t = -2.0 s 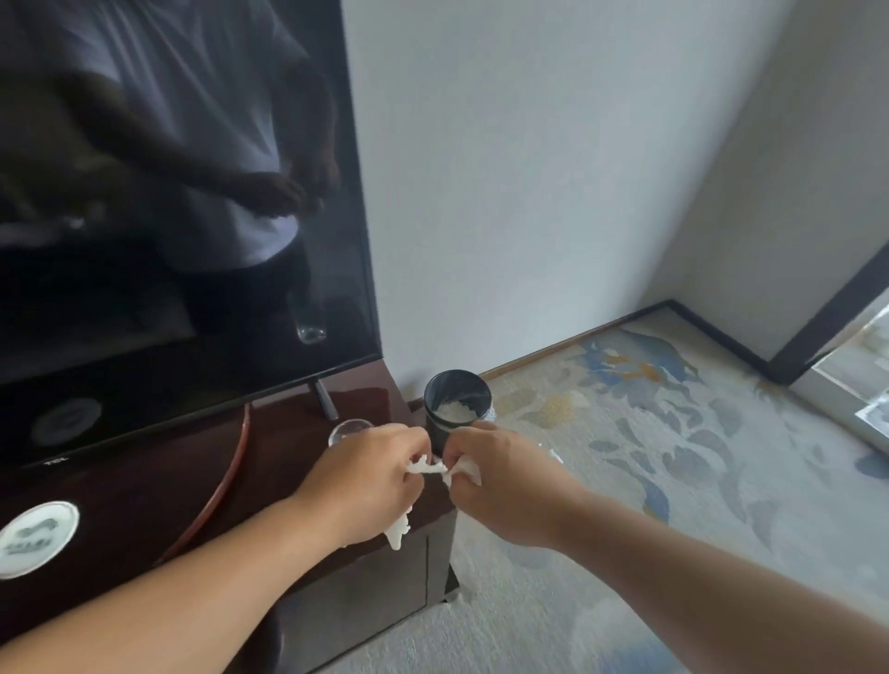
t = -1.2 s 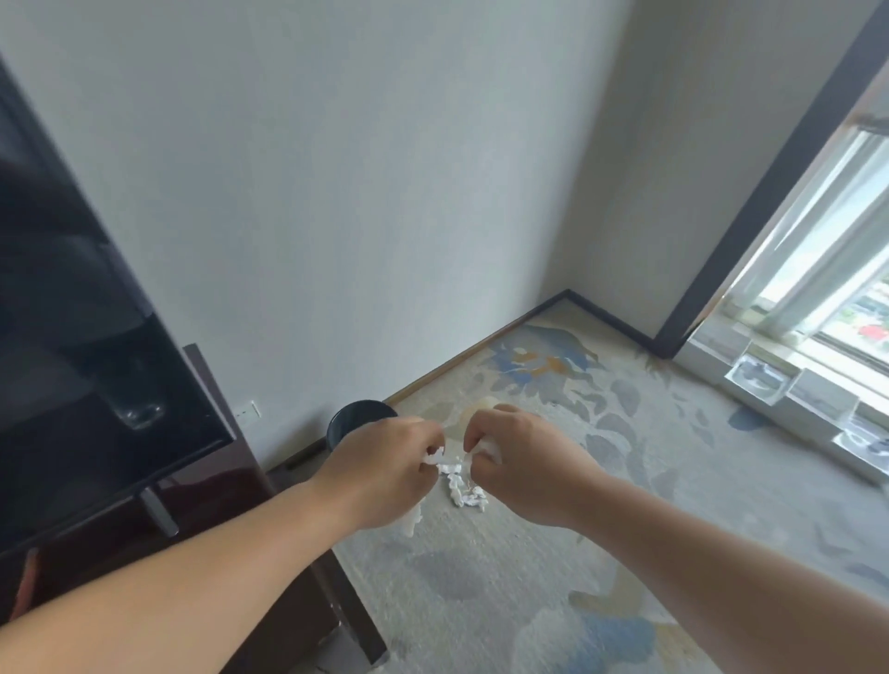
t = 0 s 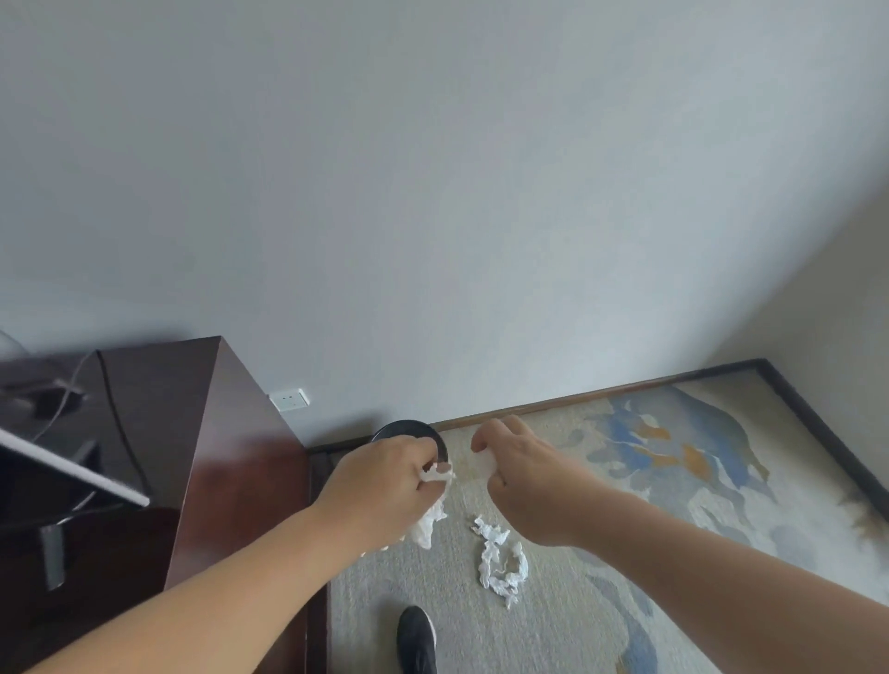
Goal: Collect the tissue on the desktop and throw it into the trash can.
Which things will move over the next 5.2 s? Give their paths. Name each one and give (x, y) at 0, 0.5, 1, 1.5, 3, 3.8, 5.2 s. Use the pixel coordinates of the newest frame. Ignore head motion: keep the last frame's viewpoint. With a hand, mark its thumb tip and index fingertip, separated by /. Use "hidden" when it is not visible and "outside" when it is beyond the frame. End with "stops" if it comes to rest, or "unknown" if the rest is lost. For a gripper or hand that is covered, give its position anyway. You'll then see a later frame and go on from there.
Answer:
large crumpled white tissue bunch: (429, 507) (394, 404) (404, 426) (403, 463) hidden hidden hidden
crumpled white tissue wad: (451, 458) (431, 381) (423, 411) (413, 451) hidden hidden hidden
left hand: (442, 464)/(422, 477) (398, 368)/(382, 383) (396, 412)/(395, 415) (400, 445)/(397, 448) (495, 478)/(490, 460) (517, 559)/(511, 541) (488, 558)/(485, 546)
right hand: (500, 463)/(470, 443) (439, 382)/(419, 368) (428, 411)/(415, 398) (417, 451)/(413, 441) (523, 472)/(523, 449) (538, 557)/(536, 535) (522, 565)/(520, 566)

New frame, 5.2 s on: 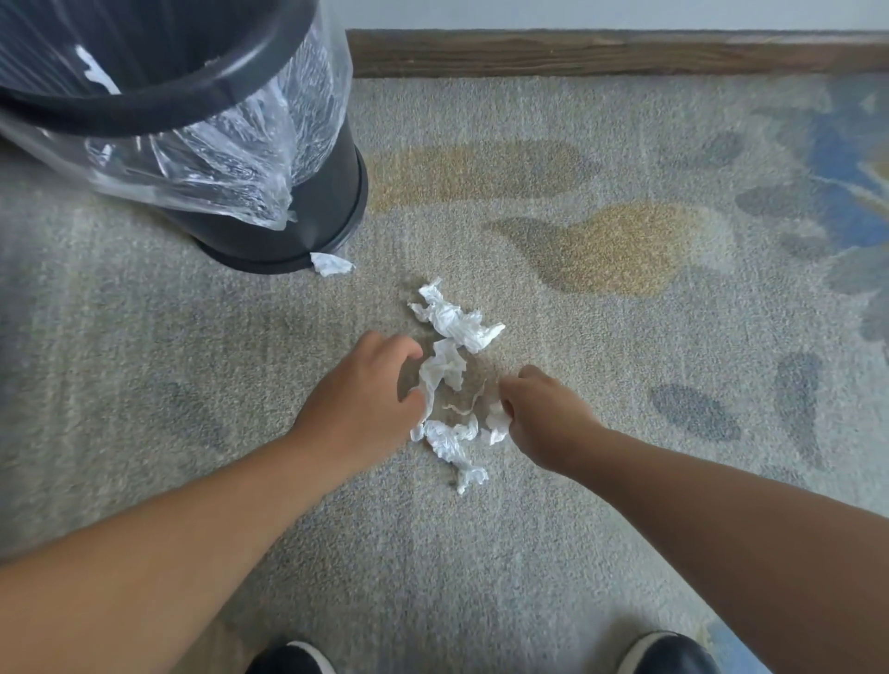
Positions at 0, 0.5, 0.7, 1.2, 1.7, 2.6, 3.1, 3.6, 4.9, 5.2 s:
twisted white tissue: (453, 453) (453, 453) (453, 453) (453, 453) (453, 453) (452, 451) (465, 428) (478, 403) hidden hidden
long crumpled white tissue: (439, 375) (439, 375) (439, 375) (439, 375) (439, 375) (439, 375) (439, 375) (439, 375) (417, 412) hidden
left hand: (425, 380)/(424, 349) (437, 354)/(436, 320) (425, 356)/(424, 331) (415, 363)/(415, 341) (416, 357)/(416, 339) (411, 356)/(411, 319) (408, 365)/(406, 332) (414, 354)/(415, 321) (396, 366)/(398, 337) (394, 360)/(394, 330)
right hand: (517, 408)/(511, 411) (518, 364)/(524, 388) (481, 388)/(496, 399) (470, 424)/(455, 389) (480, 415)/(480, 411) (437, 432)/(451, 411) (459, 446)/(447, 438) (446, 406)/(475, 418) (423, 399)/(413, 376) (442, 385)/(425, 376)

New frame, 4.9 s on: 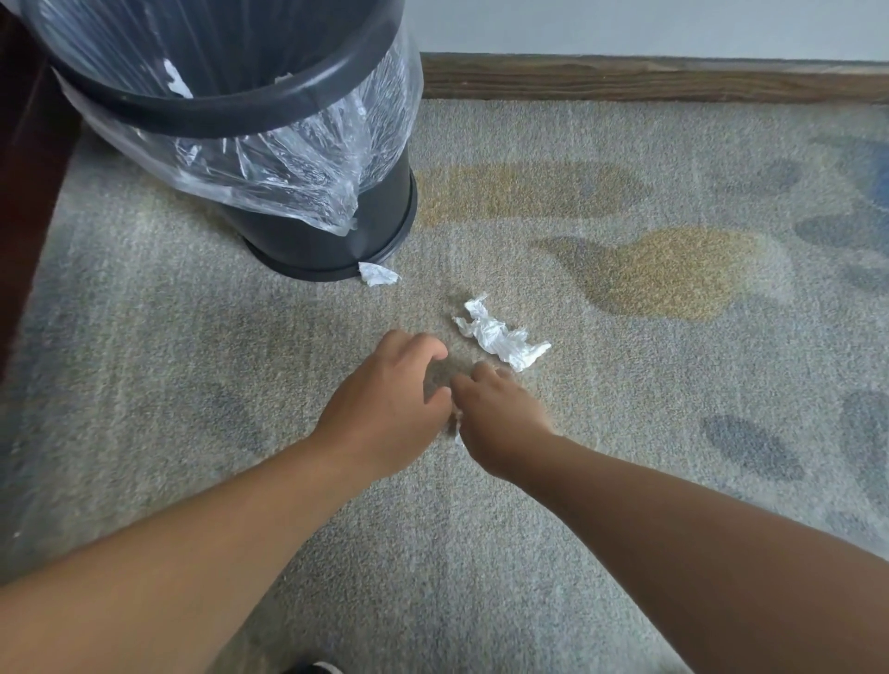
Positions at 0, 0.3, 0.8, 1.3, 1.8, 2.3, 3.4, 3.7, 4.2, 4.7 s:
wide crumpled white tissue: (499, 336) (499, 336) (499, 336) (472, 322) (472, 328) (473, 326) (489, 287) (495, 290) (497, 277) (473, 217)
left hand: (446, 378)/(448, 349) (445, 371)/(445, 341) (447, 371)/(446, 336) (441, 373)/(440, 336) (436, 368)/(436, 337) (435, 361)/(433, 322) (407, 308)/(403, 271) (408, 311)/(405, 279) (396, 303)/(398, 306) (400, 265)/(429, 253)
right hand: (464, 415)/(455, 391) (486, 401)/(470, 391) (506, 378)/(501, 338) (505, 355)/(471, 308) (500, 362)/(473, 314) (495, 341)/(473, 328) (482, 285)/(487, 293) (490, 290)/(493, 297) (489, 279)/(492, 285) (487, 258)/(455, 201)

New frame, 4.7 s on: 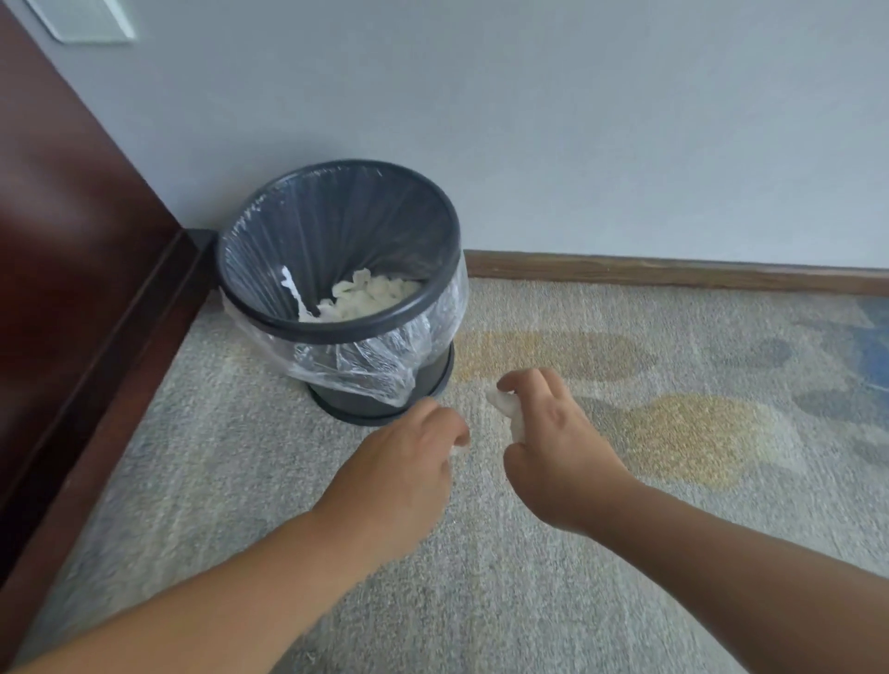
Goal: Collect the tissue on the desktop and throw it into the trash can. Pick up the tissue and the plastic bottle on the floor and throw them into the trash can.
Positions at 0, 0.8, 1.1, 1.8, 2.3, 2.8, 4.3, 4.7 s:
wide crumpled white tissue: (507, 407) (368, 228) (358, 212) hidden hidden hidden hidden hidden
left hand: (449, 443)/(472, 435) (312, 216)/(336, 207) (299, 208)/(318, 203) (332, 214)/(318, 160) unknown
right hand: (518, 439)/(493, 393) (369, 226)/(357, 190) (350, 209)/(355, 176) (357, 150)/(371, 111) unknown

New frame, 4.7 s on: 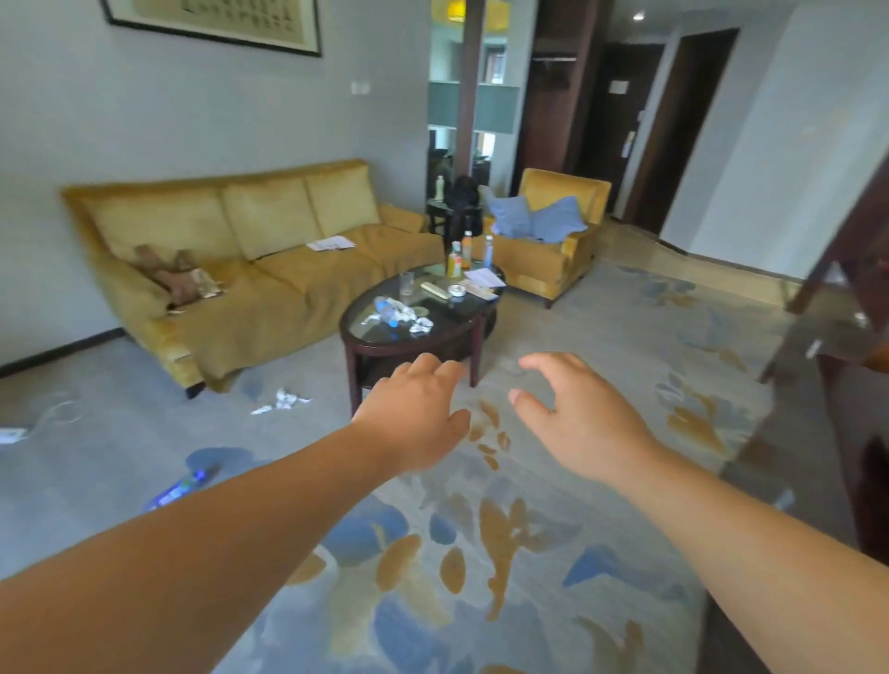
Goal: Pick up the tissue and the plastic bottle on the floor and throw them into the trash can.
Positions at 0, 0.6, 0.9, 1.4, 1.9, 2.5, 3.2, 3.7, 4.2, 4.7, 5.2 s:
curled white tissue wad: (397, 436) (397, 436) (397, 436) (397, 436) (397, 436) (397, 436) (397, 436) (397, 436) (396, 431) (377, 428) (358, 425)
left hand: (467, 403)/(461, 364) (262, 357)/(260, 331) (285, 332)/(279, 314) (303, 298)/(292, 287) (262, 267)/(253, 260) (319, 271)/(315, 266) (344, 327)/(344, 325) (349, 401)/(350, 397) (350, 418)/(350, 413) (352, 419)/(352, 414) (343, 410)/(342, 405)
right hand: (511, 384)/(517, 354) (309, 332)/(318, 312) (324, 310)/(328, 297) (347, 280)/(347, 273) (311, 259)/(312, 253) (347, 262)/(348, 260) (364, 328)/(369, 327) (377, 413)/(383, 410) (381, 439)/(388, 428) (393, 440)/(392, 434) (361, 423)/(355, 422)

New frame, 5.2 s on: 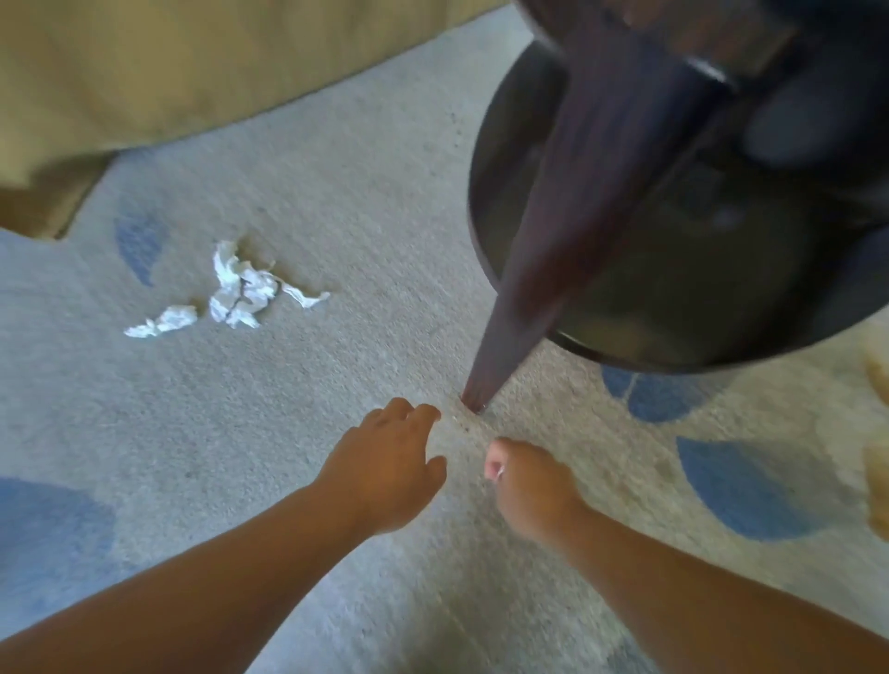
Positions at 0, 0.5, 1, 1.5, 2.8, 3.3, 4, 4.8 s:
curled white tissue wad: (497, 471) (242, 362) (22, 143) (148, 167) hidden hidden hidden hidden
crumpled white tissue with a tail: (258, 293) (258, 293) (258, 293) (258, 293) (272, 294) (256, 290) (272, 319) (242, 257)
left hand: (449, 445)/(440, 396) (141, 379)/(145, 320) outside outside (132, 313)/(128, 288) (121, 300)/(121, 277) (121, 312)/(115, 285) (101, 298)/(100, 274)
right hand: (510, 469)/(490, 469) (222, 375)/(213, 358) (9, 137)/outside (145, 155)/(121, 144) (265, 299)/(272, 282) (267, 267)/(245, 275) (258, 330)/(269, 308) (212, 270)/(237, 269)

